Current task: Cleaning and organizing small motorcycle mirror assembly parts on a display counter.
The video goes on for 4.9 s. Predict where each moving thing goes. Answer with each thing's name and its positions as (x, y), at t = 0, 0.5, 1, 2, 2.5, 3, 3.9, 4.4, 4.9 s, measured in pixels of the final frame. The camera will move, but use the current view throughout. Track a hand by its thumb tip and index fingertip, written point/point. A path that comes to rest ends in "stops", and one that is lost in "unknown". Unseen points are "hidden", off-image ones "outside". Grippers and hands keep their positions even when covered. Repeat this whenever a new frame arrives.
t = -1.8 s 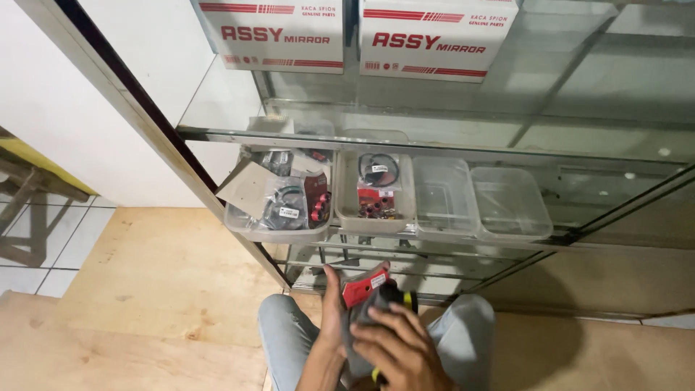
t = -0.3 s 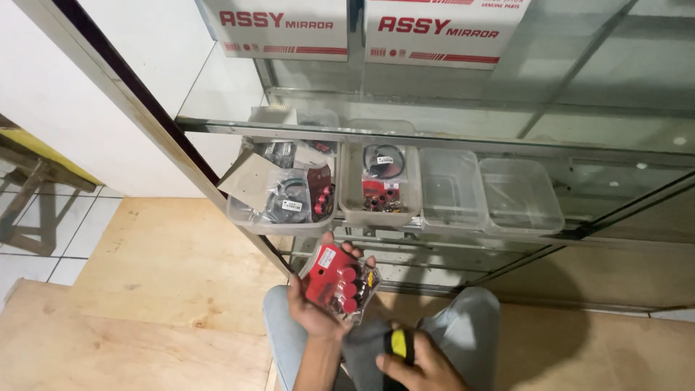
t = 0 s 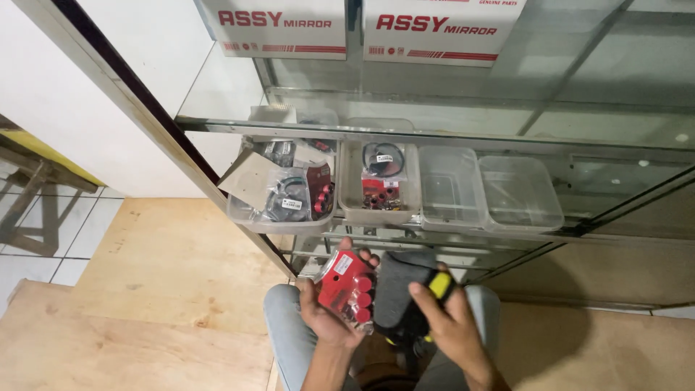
clear packet of red parts with red card: (350, 289) (344, 283) (348, 285) (366, 289) (369, 282) (380, 295) (370, 271) (379, 269) (381, 269)
gray and yellow cleaning cloth: (407, 295) (426, 298) (425, 320) (367, 353) (379, 318) (414, 299) (426, 317) (404, 323) (399, 332)
left hand: (304, 280)/(346, 238) (296, 269)/(336, 231) (295, 268)/(343, 234) (318, 264)/(375, 251) (327, 261)/(386, 254) (334, 263)/(393, 254) (354, 268)/(376, 252) (357, 264)/(380, 261) (353, 264)/(367, 232)
right hand: (415, 296)/(410, 280) (429, 301)/(421, 286) (423, 324)/(428, 303) (372, 387)/(359, 359) (388, 353)/(367, 335) (397, 322)/(419, 290) (423, 336)/(430, 311) (407, 340)/(406, 321) (404, 353)/(398, 328)

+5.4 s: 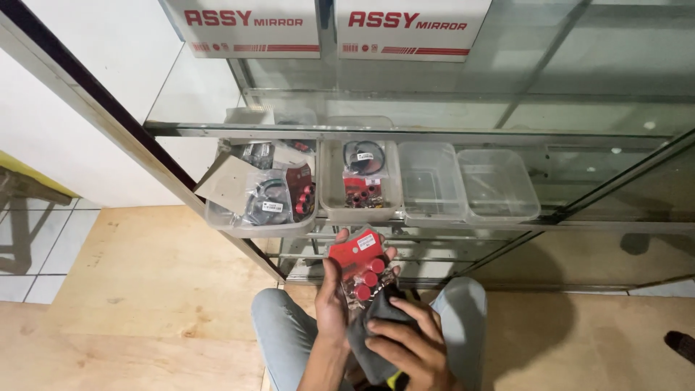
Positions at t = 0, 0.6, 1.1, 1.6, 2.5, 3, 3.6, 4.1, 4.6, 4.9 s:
clear packet of red parts with red card: (363, 267) (364, 271) (365, 271) (368, 268) (362, 262) (361, 254) (369, 259) (360, 261) (349, 266) (352, 270)
gray and yellow cleaning cloth: (380, 337) (412, 316) (411, 316) (381, 330) (363, 317) (369, 291) (366, 309) (363, 320) (368, 326) (399, 287)
left hand: (325, 260)/(345, 229) (326, 260)/(348, 231) (327, 260)/(350, 232) (333, 261)/(356, 231) (317, 264)/(347, 232) (323, 261)/(356, 231) (327, 259)/(362, 234) (316, 257)/(351, 229) (302, 256)/(334, 229) (306, 257)/(339, 229)
right hand: (375, 354)/(369, 339) (406, 333)/(406, 317) (404, 332)/(405, 316) (379, 346)/(378, 332) (375, 344)/(359, 316) (376, 317)/(357, 294) (382, 349)/(356, 325) (366, 347)/(354, 327) (370, 357)/(361, 337) (397, 307)/(388, 291)

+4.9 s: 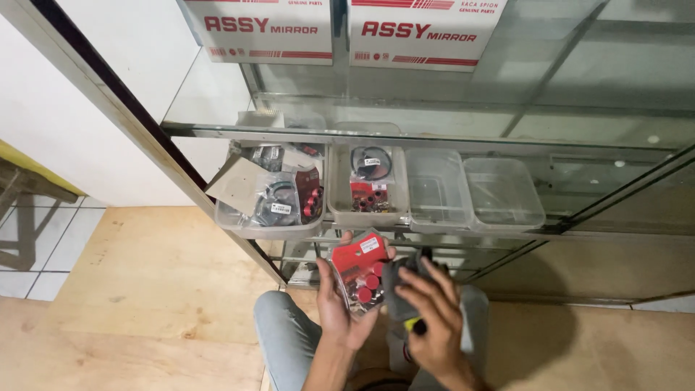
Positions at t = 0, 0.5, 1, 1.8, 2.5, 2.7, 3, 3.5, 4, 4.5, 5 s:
clear packet of red parts with red card: (361, 273) (357, 269) (362, 266) (369, 283) (374, 262) (371, 293) (381, 319) (362, 278) (345, 272) (338, 275) (340, 275)
gray and yellow cleaning cloth: (407, 291) (395, 306) (386, 303) (406, 275) (366, 307) (396, 278) (380, 279) (407, 291) (421, 317) (415, 323) (425, 294)
left hand: (315, 258)/(348, 231) (310, 257)/(344, 230) (320, 263)/(352, 235) (332, 267)/(367, 239) (335, 263)/(380, 246) (330, 266)/(383, 250) (343, 276)/(383, 267) (326, 268)/(353, 240) (295, 271)/(321, 239) (290, 283)/(312, 248) (283, 283)/(317, 245)
right hand: (404, 311)/(396, 294) (383, 329)/(383, 305) (381, 328)/(372, 309) (404, 306)/(394, 287) (377, 330)/(357, 318) (393, 305)/(385, 285) (396, 309)/(376, 286) (416, 311)/(407, 277) (434, 319)/(433, 307) (423, 320)/(416, 302) (418, 321)/(424, 287)

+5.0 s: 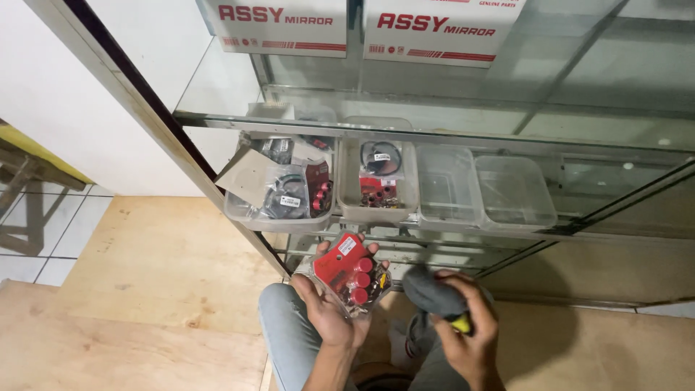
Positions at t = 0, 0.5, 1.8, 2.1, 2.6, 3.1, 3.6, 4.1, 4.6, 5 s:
clear packet of red parts with red card: (350, 274) (376, 312) (372, 282) (359, 264) (355, 262) (360, 268) (353, 264) (352, 268) (366, 266) (368, 269)
gray and yellow cleaning cloth: (434, 295) (380, 286) (413, 289) (429, 305) (427, 297) (428, 291) (421, 293) (392, 315) (379, 309) (383, 301)
left hand: (292, 279)/(327, 243) (341, 297)/(387, 252) (344, 267)/(367, 242) (319, 259)/(340, 229) (318, 266)/(331, 230) (323, 267)/(340, 233) (316, 264)/(334, 232) (318, 263)/(340, 234) (343, 269)/(368, 246) (355, 272)/(383, 259)
right hand: (426, 322)/(434, 288) (375, 288)/(382, 262) (420, 309)/(417, 272) (432, 309)/(440, 282) (431, 297)/(430, 287) (427, 295)/(433, 295) (418, 315)/(421, 287) (403, 346)/(395, 323) (384, 343)/(375, 327) (389, 324)/(375, 313)

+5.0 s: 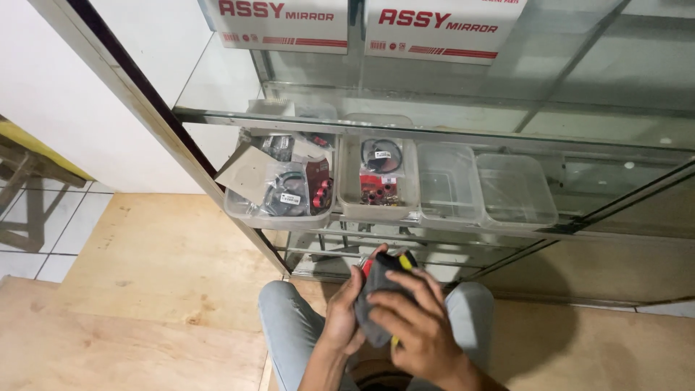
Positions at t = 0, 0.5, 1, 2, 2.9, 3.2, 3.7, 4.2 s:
clear packet of red parts with red card: (368, 265) (376, 290) (390, 312) (348, 265) (348, 270) (361, 274) (357, 272) (354, 277)
gray and yellow cleaning cloth: (382, 296) (395, 270) (398, 263) (419, 292) (422, 326) (425, 294) (397, 301) (377, 308)
left hand: (355, 267)/(383, 255) (349, 268)/(388, 265) (384, 319)/(395, 300) (347, 283)/(324, 232) (349, 290)/(327, 238) (343, 280)/(340, 239) (317, 264)/(347, 234) (318, 274)/(367, 247)
right hand: (388, 320)/(374, 309) (401, 298)/(388, 284) (410, 280)/(393, 275) (414, 305)/(420, 284) (434, 330)/(427, 298) (427, 318)/(431, 301) (395, 328)/(388, 316) (376, 336)/(369, 328)

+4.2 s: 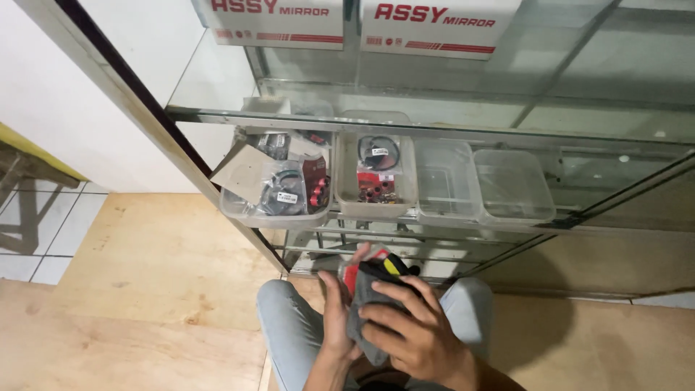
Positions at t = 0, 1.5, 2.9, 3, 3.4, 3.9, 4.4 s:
clear packet of red parts with red card: (353, 275) (363, 294) (346, 268) (352, 270) (363, 294) (358, 277) (356, 274)
gray and yellow cleaning cloth: (377, 306) (442, 282) (385, 337) (398, 331) (430, 317) (416, 288) (417, 295)
left hand: (317, 273)/(367, 245) (355, 288)/(365, 263) (323, 275)/(319, 240) (329, 275)/(323, 241) (350, 300)/(342, 270) (351, 285)/(349, 257) (345, 287)/(343, 267)
right hand: (376, 334)/(369, 326) (440, 293)/(441, 259) (399, 334)/(389, 302) (409, 323)/(398, 292) (432, 300)/(411, 289) (423, 286)/(427, 268) (418, 296)/(413, 280)

